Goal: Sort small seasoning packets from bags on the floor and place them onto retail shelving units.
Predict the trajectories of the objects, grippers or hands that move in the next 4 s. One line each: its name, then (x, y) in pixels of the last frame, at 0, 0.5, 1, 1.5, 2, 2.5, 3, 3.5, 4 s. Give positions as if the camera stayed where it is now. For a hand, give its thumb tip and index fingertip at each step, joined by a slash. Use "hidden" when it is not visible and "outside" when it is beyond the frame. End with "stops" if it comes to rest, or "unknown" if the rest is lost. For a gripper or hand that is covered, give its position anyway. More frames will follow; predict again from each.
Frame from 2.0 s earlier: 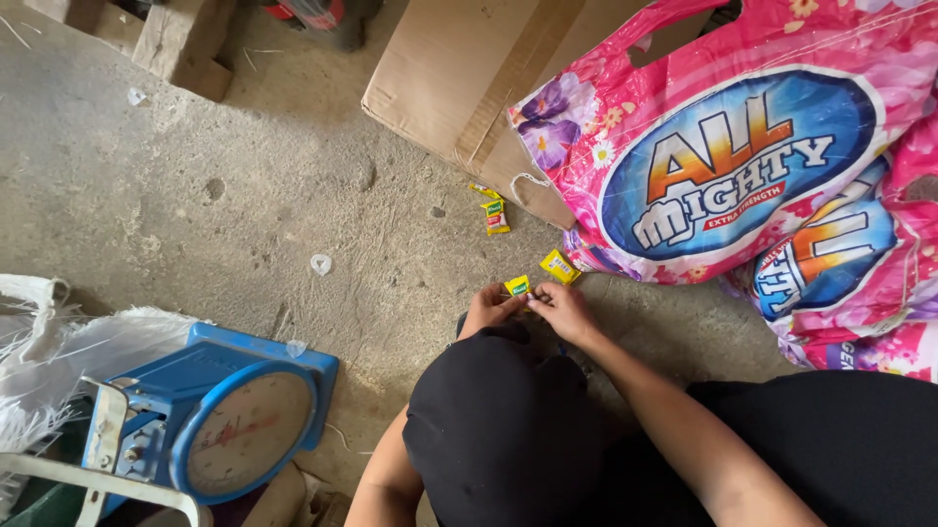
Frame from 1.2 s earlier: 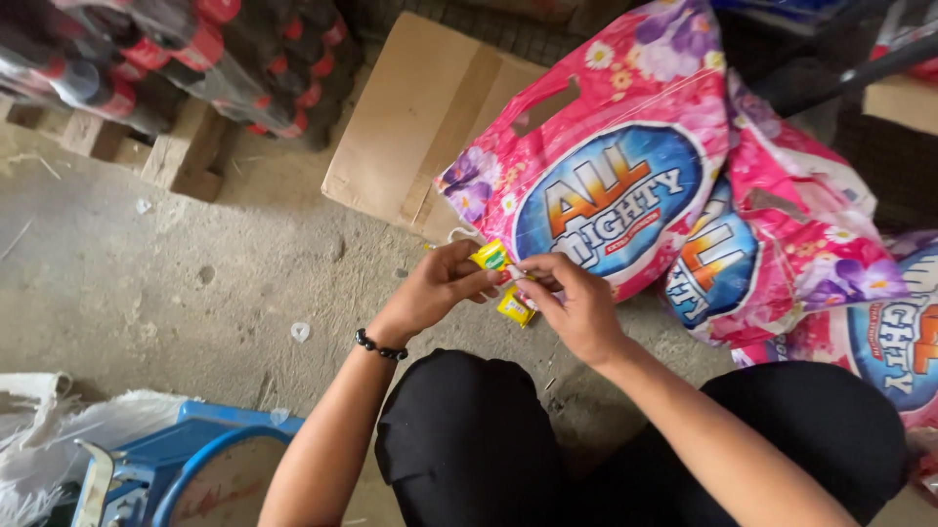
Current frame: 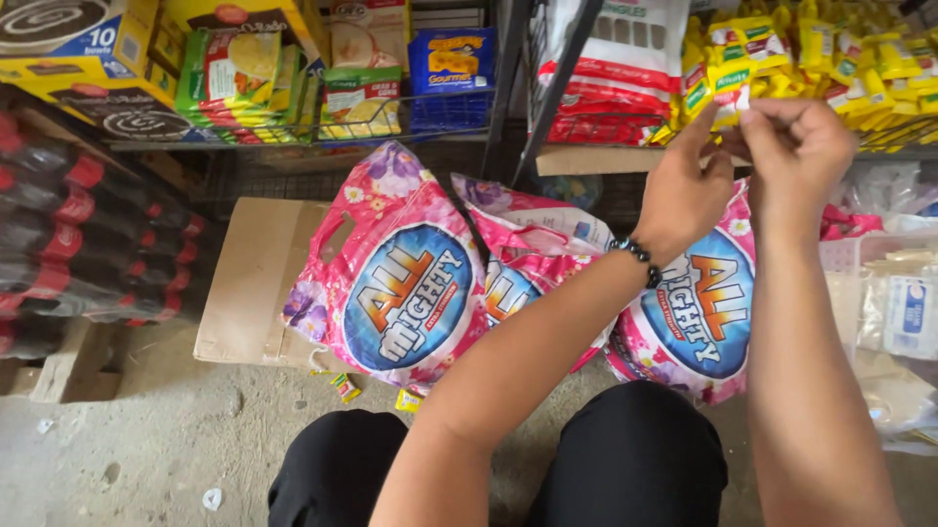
yellow Knorr seasoning packet: (730, 88) (826, 30) hidden hidden hidden hidden hidden hidden (743, 29)
yellow Knorr seasoning packet: (346, 388) (346, 388) (346, 388) (346, 388) (334, 391) (343, 390) (367, 423) (418, 249) (482, 219)
yellow Knorr seasoning packet: (409, 400) (409, 400) (409, 400) (409, 400) (396, 404) (412, 427) (394, 431) (451, 232) (493, 218)
left hand: (718, 155)/(707, 103) (721, 135)/(704, 90) (486, 310)/(490, 283) (316, 412)/(314, 409) (328, 391)/(309, 388) (339, 388)/(320, 386) (356, 420)/(348, 417) (401, 264)/(393, 242) (475, 225)/(479, 220)
right hand: (749, 115)/(754, 112) (828, 42)/(832, 40) (577, 234)/(569, 219) (406, 417)/(406, 414) (395, 400)/(404, 386) (413, 420)/(412, 414) (391, 427)/(409, 433) (447, 251)/(443, 237) (485, 239)/(487, 199)

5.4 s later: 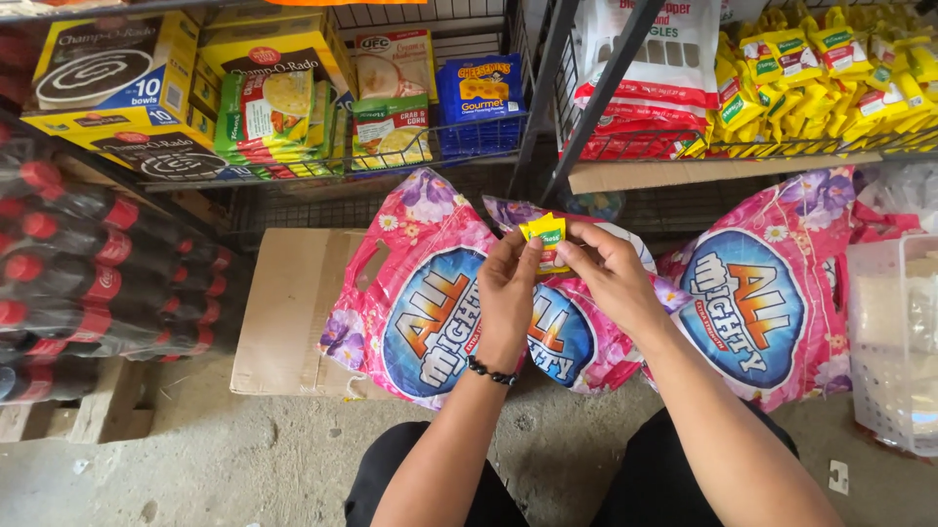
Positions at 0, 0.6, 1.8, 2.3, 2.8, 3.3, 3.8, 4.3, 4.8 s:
yellow Knorr seasoning packet: (548, 240) (549, 231) (559, 225) (563, 225) (565, 217) (690, 173) (821, 72) outside outside
yellow Knorr seasoning packet: (533, 234) (534, 228) (538, 228) (538, 230) (547, 222) (673, 177) (807, 76) hidden hidden
left hand: (537, 243)/(537, 230) (548, 247)/(541, 224) (554, 253)/(542, 229) (553, 252)/(536, 238) (553, 250)/(534, 221) (680, 208)/(670, 172) (802, 111)/(817, 60) outside outside
right hand: (563, 247)/(552, 228) (560, 242)/(552, 223) (566, 242)/(555, 227) (569, 240)/(560, 222) (581, 234)/(582, 201) (700, 203)/(707, 175) (820, 105)/(833, 70) outside outside

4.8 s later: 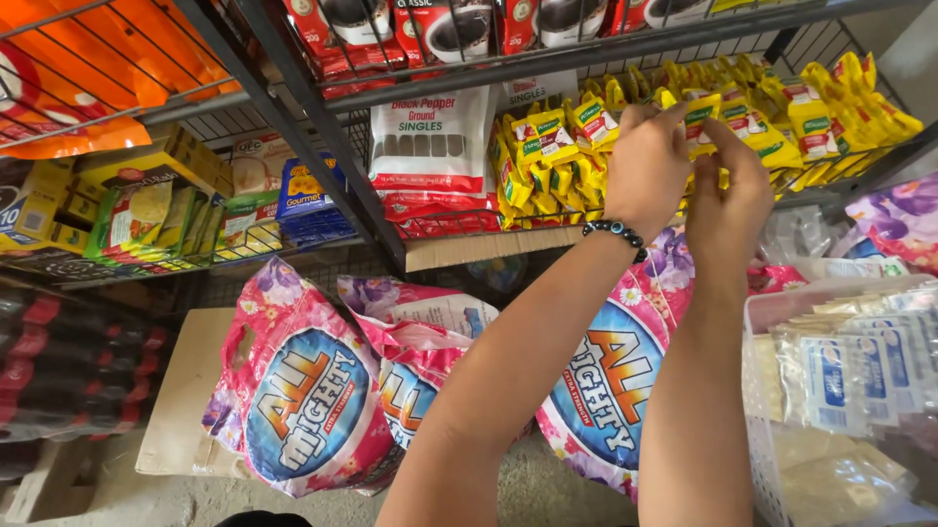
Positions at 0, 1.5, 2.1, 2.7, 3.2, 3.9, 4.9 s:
yellow Knorr seasoning packet: (701, 122) (646, 133) hidden hidden hidden hidden hidden
yellow Knorr seasoning packet: (277, 471) (277, 471) (277, 471) (277, 471) (277, 471) (283, 506) (190, 461)
left hand: (676, 135)/(684, 103) (515, 278)/(528, 248) (121, 418)/(102, 404) outside (221, 520)/(204, 504) (254, 518)/(249, 517) (96, 514)/(87, 511)
right hand: (706, 159)/(715, 125) (666, 138)/(674, 129) (256, 334)/(261, 326) outside (281, 513)/(273, 484) outside/(272, 510) (113, 493)/(113, 483)

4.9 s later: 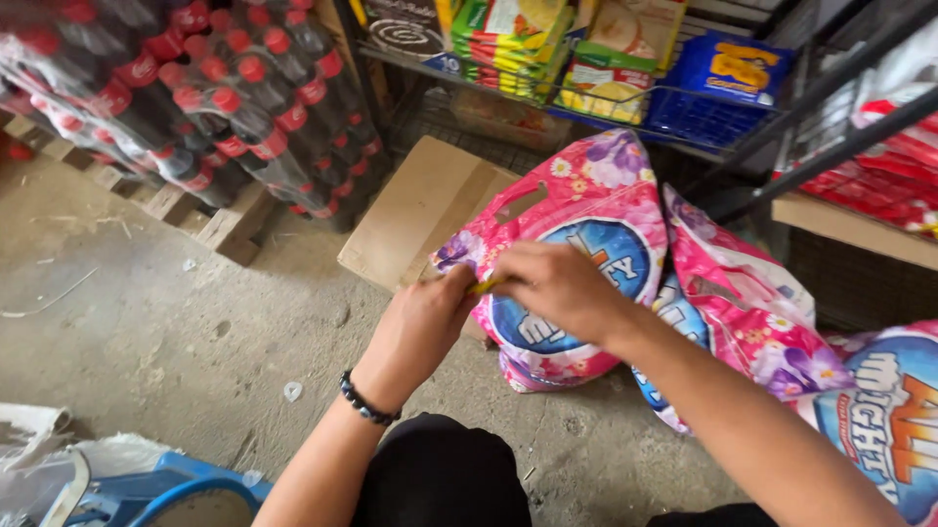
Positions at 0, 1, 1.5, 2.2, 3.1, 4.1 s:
yellow Knorr seasoning packet: (484, 285) outside outside outside hidden hidden
left hand: (478, 297)/(467, 289) outside outside outside outside (736, 502)/(757, 462)
right hand: (501, 287)/(503, 278) outside outside outside outside outside

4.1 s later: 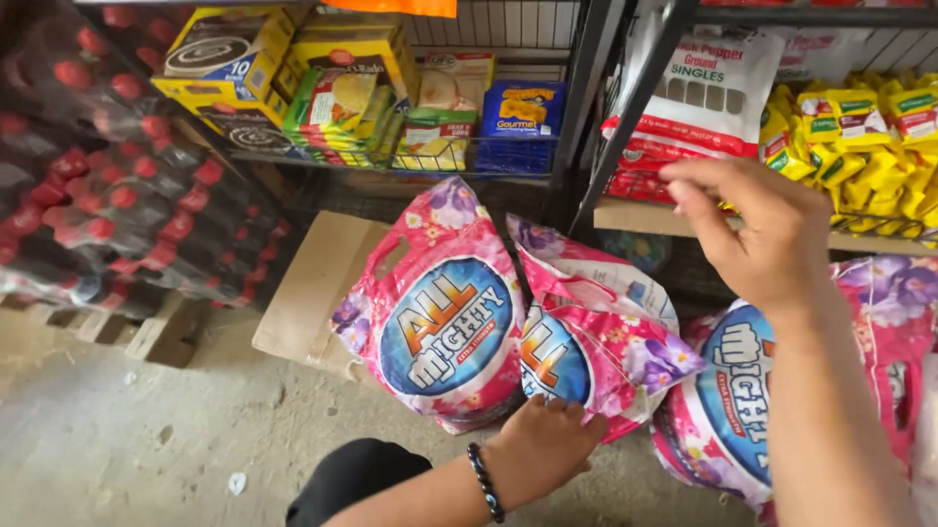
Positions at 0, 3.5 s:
left hand: (580, 458)/(590, 418) (319, 299)/(273, 271)
right hand: (708, 171)/(706, 162) (644, 505)/(643, 491)

